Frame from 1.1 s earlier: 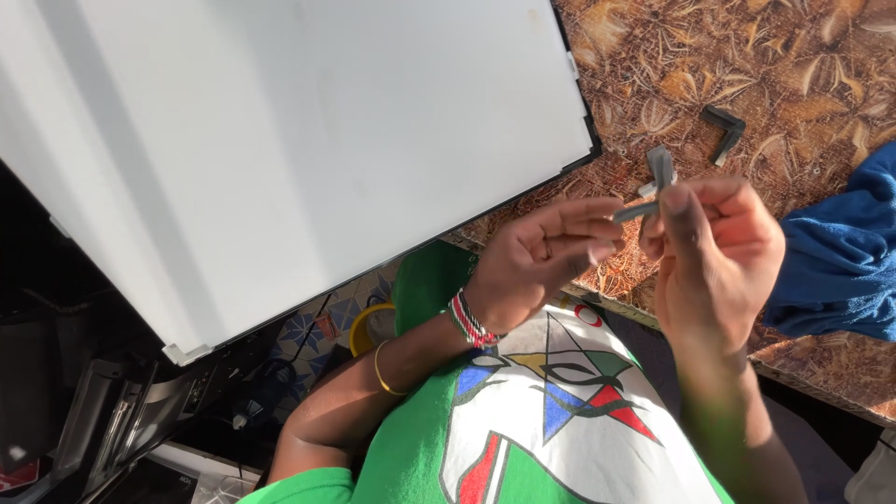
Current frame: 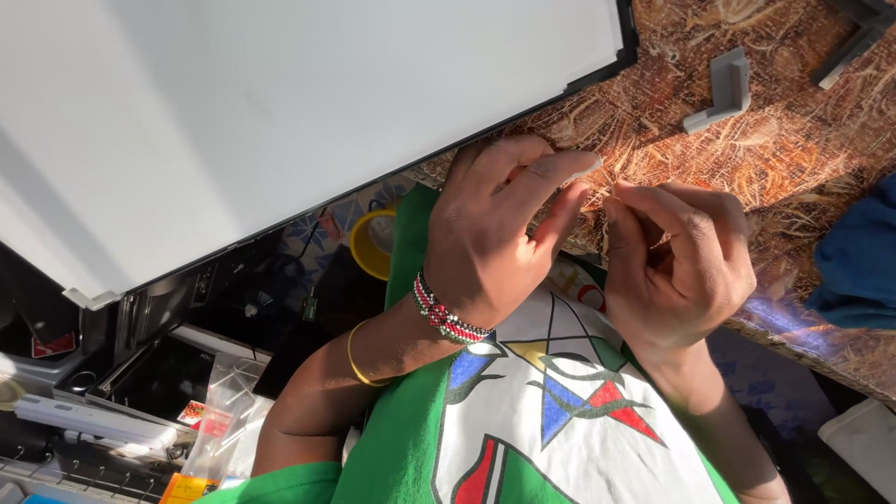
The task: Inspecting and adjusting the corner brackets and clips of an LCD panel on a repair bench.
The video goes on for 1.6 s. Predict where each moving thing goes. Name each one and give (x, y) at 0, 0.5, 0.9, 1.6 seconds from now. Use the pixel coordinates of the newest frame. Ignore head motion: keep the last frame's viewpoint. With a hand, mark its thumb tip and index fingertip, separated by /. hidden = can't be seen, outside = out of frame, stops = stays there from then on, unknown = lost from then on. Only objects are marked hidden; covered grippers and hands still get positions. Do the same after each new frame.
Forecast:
right hand: (616, 190)/(629, 191) (606, 187)/(614, 191) (609, 184)/(615, 189) (608, 183)/(605, 188)

